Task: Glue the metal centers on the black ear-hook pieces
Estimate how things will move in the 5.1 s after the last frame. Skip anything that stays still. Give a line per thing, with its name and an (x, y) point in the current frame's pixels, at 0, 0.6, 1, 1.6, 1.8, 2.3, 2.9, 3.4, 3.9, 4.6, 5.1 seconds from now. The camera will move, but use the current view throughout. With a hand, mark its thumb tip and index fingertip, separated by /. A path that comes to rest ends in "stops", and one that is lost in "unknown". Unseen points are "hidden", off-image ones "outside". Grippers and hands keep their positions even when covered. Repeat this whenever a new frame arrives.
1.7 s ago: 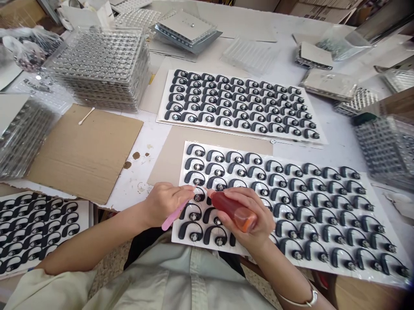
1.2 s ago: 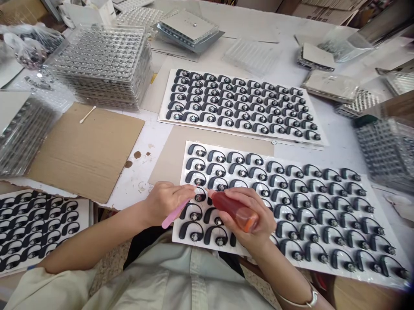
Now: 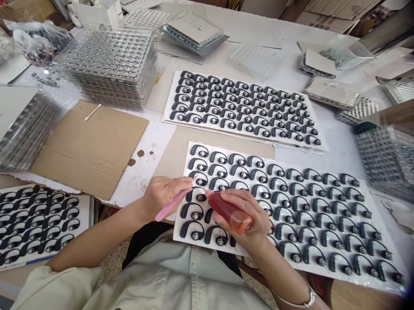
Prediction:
red glue bottle: (229, 211) (229, 212) (314, 201) (248, 218) (238, 217) (233, 216) (234, 217) (235, 216) (238, 216) (241, 228) (237, 225)
pink stick tool: (172, 204) (170, 202) (179, 245) (191, 248) (192, 251) (191, 252) (191, 251) stops
white sheet of black ear-hook pieces: (281, 211) (281, 211) (292, 219) (285, 215) stops
left hand: (191, 188)/(194, 186) (189, 187)/(191, 185) (189, 218)/(197, 218) (197, 220)/(200, 217) (200, 221)/(200, 218) (200, 222)/(200, 218) (199, 221)/(200, 217) (199, 222)/(200, 219) (199, 221)/(200, 216) (196, 219)/(199, 218) (196, 218)/(199, 217)
right hand: (213, 213)/(221, 196) (213, 213)/(222, 196) (322, 196)/(303, 199) (233, 215)/(241, 202) (223, 212)/(232, 203) (218, 211)/(227, 203) (217, 211)/(228, 203) (220, 210)/(230, 202) (223, 208)/(233, 203) (224, 222)/(235, 212) (221, 221)/(233, 209)

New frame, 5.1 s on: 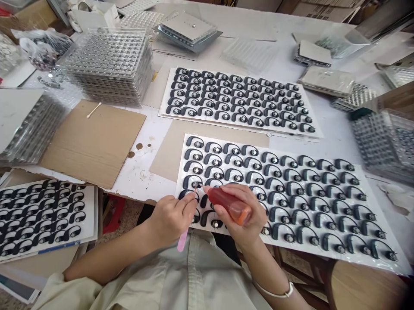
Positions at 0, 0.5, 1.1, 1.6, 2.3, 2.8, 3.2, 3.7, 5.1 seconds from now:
red glue bottle: (228, 204) (231, 205) (231, 207) (231, 209) (231, 209) (231, 208) (229, 205) (226, 207) (344, 206)
pink stick tool: (185, 230) (185, 230) (181, 221) (176, 213) (172, 206) (170, 198) (169, 191) (169, 191) (170, 218)
white sheet of black ear-hook pieces: (274, 195) (274, 195) (274, 195) (274, 195) (274, 195) (274, 195) (274, 195) (274, 195) (287, 187)
left hand: (192, 202)/(195, 202) (191, 203)/(195, 201) (186, 199)/(194, 200) (188, 197)/(194, 198) (189, 197)/(193, 196) (188, 194)/(191, 193) (188, 192)/(189, 189) (188, 191)/(188, 188) (188, 197)/(191, 200)
right hand: (214, 202)/(224, 190) (217, 202)/(227, 192) (217, 204)/(227, 194) (217, 204)/(227, 195) (217, 204)/(227, 195) (217, 204)/(225, 195) (217, 201)/(222, 193) (213, 204)/(221, 195) (362, 202)/(329, 202)

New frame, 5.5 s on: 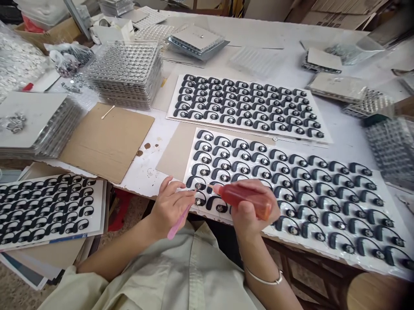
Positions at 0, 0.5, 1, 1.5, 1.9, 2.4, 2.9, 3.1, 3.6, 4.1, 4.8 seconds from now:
red glue bottle: (245, 199) (230, 199) (227, 201) (226, 202) (227, 204) (224, 205) (231, 208) (228, 206) (228, 206) (230, 208) (230, 209)
right hand: (240, 200)/(241, 185) (219, 197)/(225, 188) (213, 198)/(224, 188) (212, 200)/(224, 190) (211, 202)/(224, 192) (209, 203)/(221, 191) (217, 205)/(231, 195) (214, 203)/(226, 193) (214, 203)/(226, 192) (215, 203)/(228, 195) (216, 204)/(228, 197)

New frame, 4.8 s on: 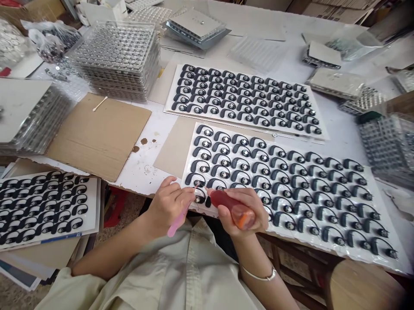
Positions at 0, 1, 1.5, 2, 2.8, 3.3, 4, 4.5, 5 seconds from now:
red glue bottle: (232, 208) (232, 208) (232, 207) (228, 207) (232, 209) (373, 226) (283, 217) (235, 220) (230, 221)
pink stick tool: (180, 218) (172, 204) (171, 198) (170, 192) (171, 195) (164, 216) (178, 244) (183, 249) (183, 250)
white sheet of black ear-hook pieces: (281, 184) (281, 184) (281, 184) (281, 184) (281, 184) (292, 190) (295, 193) (282, 189) (282, 189)
left hand: (187, 195)/(196, 199) (189, 192)/(193, 194) (189, 190)/(190, 191) (190, 189)/(189, 190) (191, 189)/(191, 191) (187, 212)/(188, 211) (191, 216)/(197, 220) stops
right hand: (217, 203)/(231, 196) (216, 203)/(233, 195) (217, 203)/(229, 195) (216, 204)/(224, 195) (218, 205)/(230, 196) (371, 213)/(357, 213) (294, 225)/(278, 202) (222, 218)/(228, 204) (216, 219)/(225, 207)

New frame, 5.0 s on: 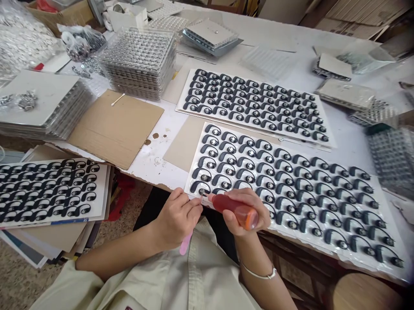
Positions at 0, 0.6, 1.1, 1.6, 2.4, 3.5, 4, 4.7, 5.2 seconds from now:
red glue bottle: (235, 210) (234, 213) (233, 214) (231, 215) (235, 217) (237, 220) stops
pink stick tool: (189, 234) (190, 234) (190, 234) (190, 235) (189, 234) (188, 232) (186, 229) (183, 218) (179, 210)
right hand: (221, 208)/(231, 197) (221, 210)/(232, 200) (219, 211)/(230, 201) (218, 213)/(229, 202) (221, 213)/(235, 203) (224, 217)/(234, 207) (227, 218)/(237, 208) stops

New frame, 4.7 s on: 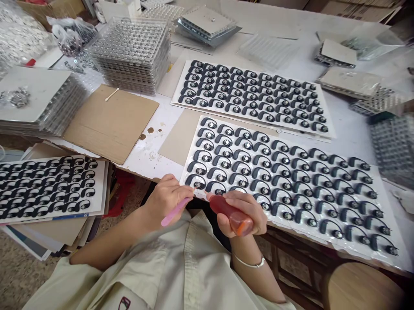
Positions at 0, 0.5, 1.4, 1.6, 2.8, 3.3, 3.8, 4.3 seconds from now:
red glue bottle: (230, 214) (231, 213) (231, 212) (230, 213) (220, 216) (319, 199) (267, 204) (258, 206)
pink stick tool: (177, 210) (174, 203) (171, 194) (171, 193) (172, 185) (197, 231) (205, 236) (207, 237)
white sheet of black ear-hook pieces: (284, 177) (284, 177) (284, 177) (284, 177) (284, 177) (299, 187) (292, 178) (292, 178)
left hand: (191, 195)/(194, 198) (190, 193)/(192, 196) (191, 191)/(191, 192) (191, 190)/(190, 191) (188, 189)/(190, 189) (212, 208)/(218, 214) (218, 209)/(219, 211) (220, 210)/(219, 211)
right hand: (219, 211)/(227, 202) (220, 210)/(227, 201) (218, 210)/(227, 199) (219, 210)/(227, 199) (206, 219)/(216, 204) (319, 201)/(311, 183) (258, 204)/(257, 192) (245, 204)/(249, 193)

